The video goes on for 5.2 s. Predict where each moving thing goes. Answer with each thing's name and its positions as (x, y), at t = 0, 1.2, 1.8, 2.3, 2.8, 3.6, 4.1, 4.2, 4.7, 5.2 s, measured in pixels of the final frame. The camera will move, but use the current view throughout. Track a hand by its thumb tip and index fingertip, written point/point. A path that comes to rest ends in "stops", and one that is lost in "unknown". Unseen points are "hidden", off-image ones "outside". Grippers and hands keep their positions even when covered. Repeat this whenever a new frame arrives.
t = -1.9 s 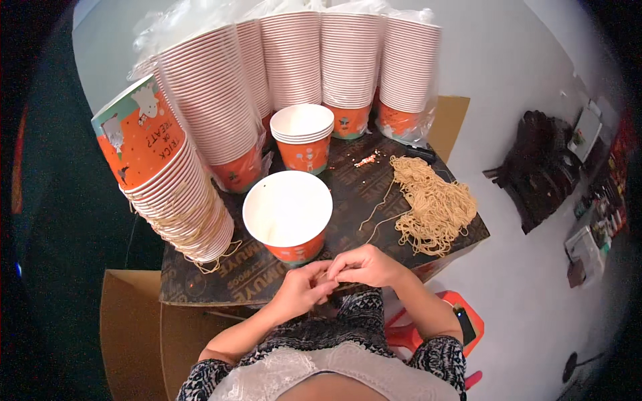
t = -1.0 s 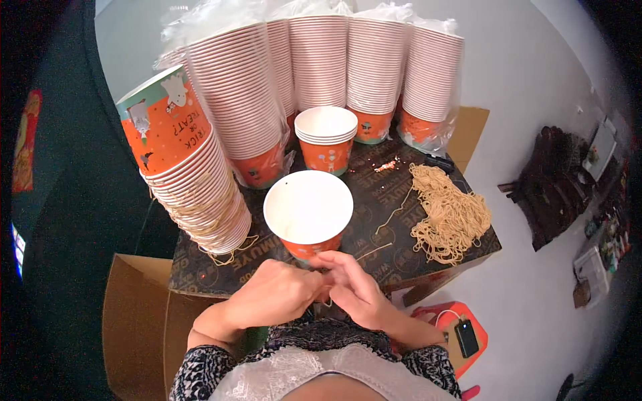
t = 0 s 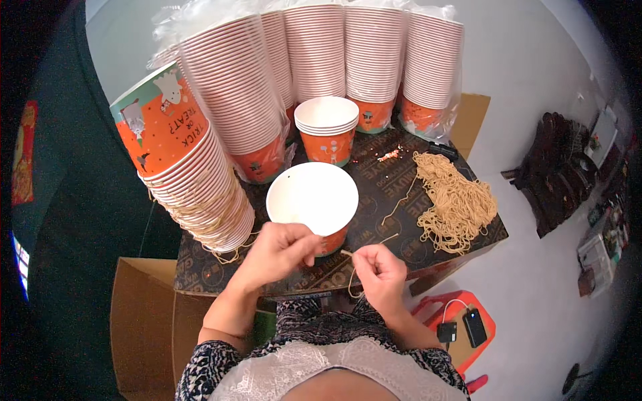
piece of tan twine: (354, 273) (353, 282) (353, 272) (359, 263) (379, 243) (374, 208) (365, 206) (364, 208) (353, 210) (353, 208)
left hand: (318, 241)/(316, 255) (332, 221)/(342, 210) (338, 223)/(327, 227) (352, 205)/(345, 209) (364, 215)/(360, 214) (363, 211)/(358, 214) (361, 222)/(355, 215) (361, 223)/(356, 217) (345, 213)/(343, 206) (349, 216)/(343, 205)
right hand: (352, 257)/(355, 259) (345, 233)/(351, 232) (348, 231)/(342, 236) (353, 213)/(349, 222) (364, 196)/(364, 204) (371, 211)/(373, 207) (373, 210)/(370, 201) (370, 212)/(367, 204) (362, 212)/(361, 208) (358, 214)/(355, 206)

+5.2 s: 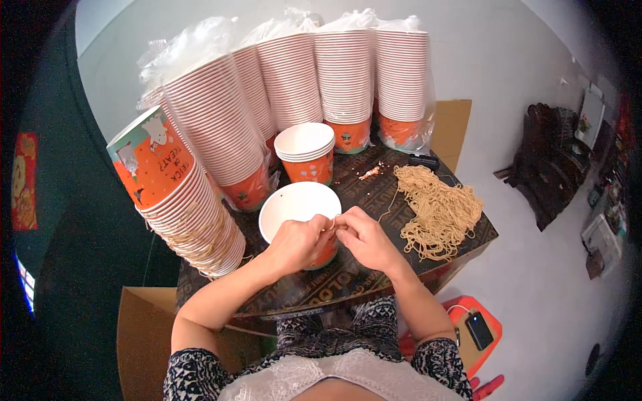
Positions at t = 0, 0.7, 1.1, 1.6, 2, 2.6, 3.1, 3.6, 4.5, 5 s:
orange Halloween paper bucket: (300, 221) (299, 222) (300, 224) (301, 223) (299, 224) (297, 223) (298, 228) (323, 232) (285, 222) (286, 223)
piece of tan twine: (333, 227) (331, 236) (331, 237) (334, 234) (337, 235) (341, 251) (343, 250) (364, 251) (339, 234) (338, 234)
left hand: (331, 235)/(324, 225) (325, 230)/(323, 229) (324, 228)/(323, 225) (330, 237)/(327, 229) (332, 238)/(324, 234) (330, 244)/(328, 240) (317, 234)/(314, 237) (270, 231)/(282, 221) (307, 240)/(306, 223) (339, 285)/(335, 268)
right hand: (339, 232)/(335, 224) (342, 245)/(343, 242) (341, 240)/(342, 239) (339, 230)/(337, 234) (337, 232)/(334, 237) (345, 243)/(332, 241) (357, 256)/(358, 257) (378, 238)/(376, 241) (380, 249)/(370, 255) (363, 251)/(354, 255)

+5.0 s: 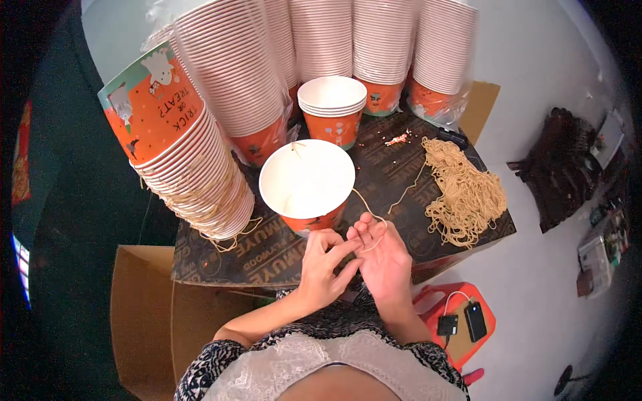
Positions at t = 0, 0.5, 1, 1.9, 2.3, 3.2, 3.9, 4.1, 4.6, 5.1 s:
orange Halloween paper bucket: (307, 186) (307, 186) (307, 186) (307, 186) (307, 186) (309, 185) (308, 207) (316, 215) stops
piece of tan twine: (366, 206) (362, 206) (353, 209) (355, 198) (357, 195) (352, 186) (364, 200) (370, 202) (366, 195) (366, 199)
left hand: (357, 261)/(357, 243) (349, 253)/(347, 248) (325, 261)/(321, 258) (298, 236)/(293, 252) (298, 239)/(294, 253) (320, 199)/(327, 184) (343, 220)/(334, 220) (351, 219)/(342, 224) (356, 222)/(354, 225) (360, 226)/(355, 225)
right hand: (391, 227)/(381, 231) (382, 230)/(371, 231) (335, 262)/(336, 255) (335, 242)/(340, 248) (334, 229)/(340, 234) (331, 219)/(337, 222) (372, 231)/(374, 228) (370, 231)/(372, 228) (384, 208)/(377, 189) (378, 203)/(378, 195)

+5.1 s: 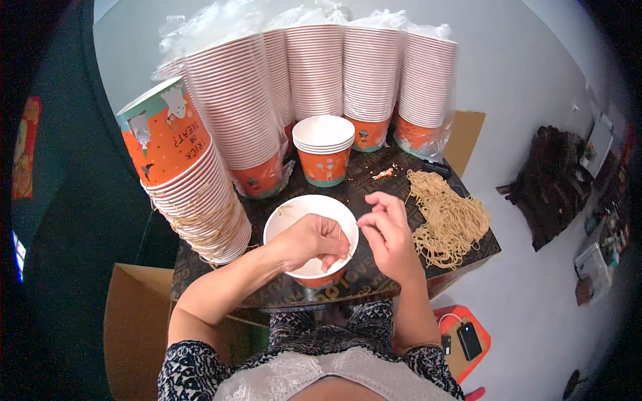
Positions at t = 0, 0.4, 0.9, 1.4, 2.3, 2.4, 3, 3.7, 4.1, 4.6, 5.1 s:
orange Halloween paper bucket: (311, 240) (314, 240) (313, 240) (311, 235) (311, 235) (309, 234) (309, 238) (314, 240) (318, 238) (318, 237) (332, 240)
piece of tan twine: (353, 227) (354, 227) (349, 237) (347, 242) (349, 255) (347, 250) (339, 253) (339, 262) (338, 254) (348, 245) (357, 233)
left hand: (348, 250)/(344, 250) (350, 249)/(345, 248) (345, 255)/(341, 250) (346, 249)/(341, 244) (338, 245)/(331, 249) (340, 241)/(334, 245) (328, 261)/(324, 255) (333, 266)/(334, 263) (334, 269)/(335, 260) (332, 272)/(330, 270) (295, 240)/(290, 235)
right hand: (364, 229)/(363, 223) (357, 245)/(360, 240) (359, 244)/(356, 239) (355, 246)/(352, 237) (359, 263)/(363, 260) (358, 261)/(361, 257) (350, 258)/(351, 258) (345, 268)/(346, 264) (347, 267)/(346, 267) (364, 258)/(365, 262) (378, 255)/(378, 260)

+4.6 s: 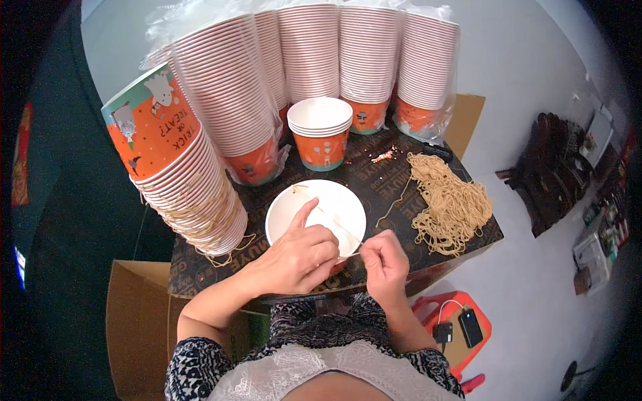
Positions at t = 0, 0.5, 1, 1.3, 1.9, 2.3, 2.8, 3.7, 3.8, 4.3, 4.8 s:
orange Halloween paper bucket: (316, 225) (331, 227) (316, 217) (239, 256) (60, 162) (101, 90) (154, 123) (150, 120) stops
piece of tan twine: (348, 233) (357, 220) (348, 191) (309, 315) (93, 203) hidden hidden hidden hidden hidden hidden
short stack of orange paper buckets: (321, 132) (321, 132) (321, 132) (321, 132) (321, 132) (321, 132) (321, 132) (317, 132) (321, 131) (315, 146) (312, 151)
left hand: (331, 261)/(329, 260) (292, 229)/(286, 224) (280, 265)/(261, 228) (193, 315)/(201, 249) (33, 174)/(43, 167) (76, 66)/(79, 83) (139, 82)/(144, 83) (325, 172)/(295, 154) (326, 173)/(295, 153) (337, 174)/(289, 147) (335, 177)/(292, 154)
right hand: (364, 246)/(366, 250) (379, 242)/(379, 248) (359, 256)/(362, 251) (308, 298)/(304, 284) (335, 253)/(325, 251) (335, 255)/(327, 254) (332, 259)/(323, 258) (320, 131)/(316, 117) (320, 136)/(320, 126) (316, 163)/(319, 162) (339, 113)/(336, 121)

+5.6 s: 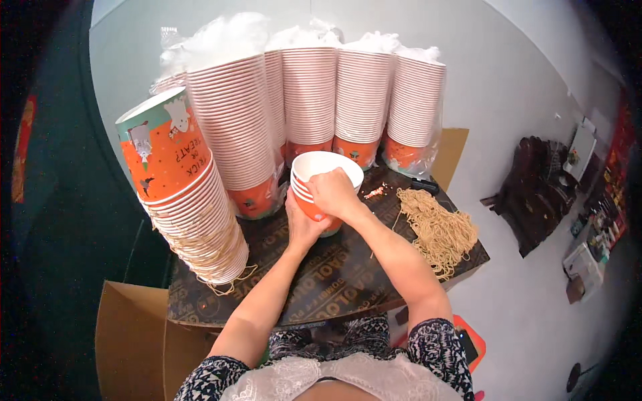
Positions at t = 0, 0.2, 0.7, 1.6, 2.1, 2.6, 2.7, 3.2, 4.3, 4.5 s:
short stack of orange paper buckets: (325, 190) (326, 189) (303, 183) (303, 185) (302, 185) (305, 185) stops
small pile of punched paper scraps: (376, 191) (376, 191) (376, 191) (376, 191) (370, 191) hidden hidden hidden (341, 255) (341, 255)
left hand: (335, 214)/(295, 181) (334, 214)/(294, 183) (319, 209)/(270, 187) (316, 208)/(270, 190) (315, 208)/(272, 189) stops
right hand: (310, 188)/(313, 191) (310, 183)/(313, 184) (336, 241)/(337, 222) unknown

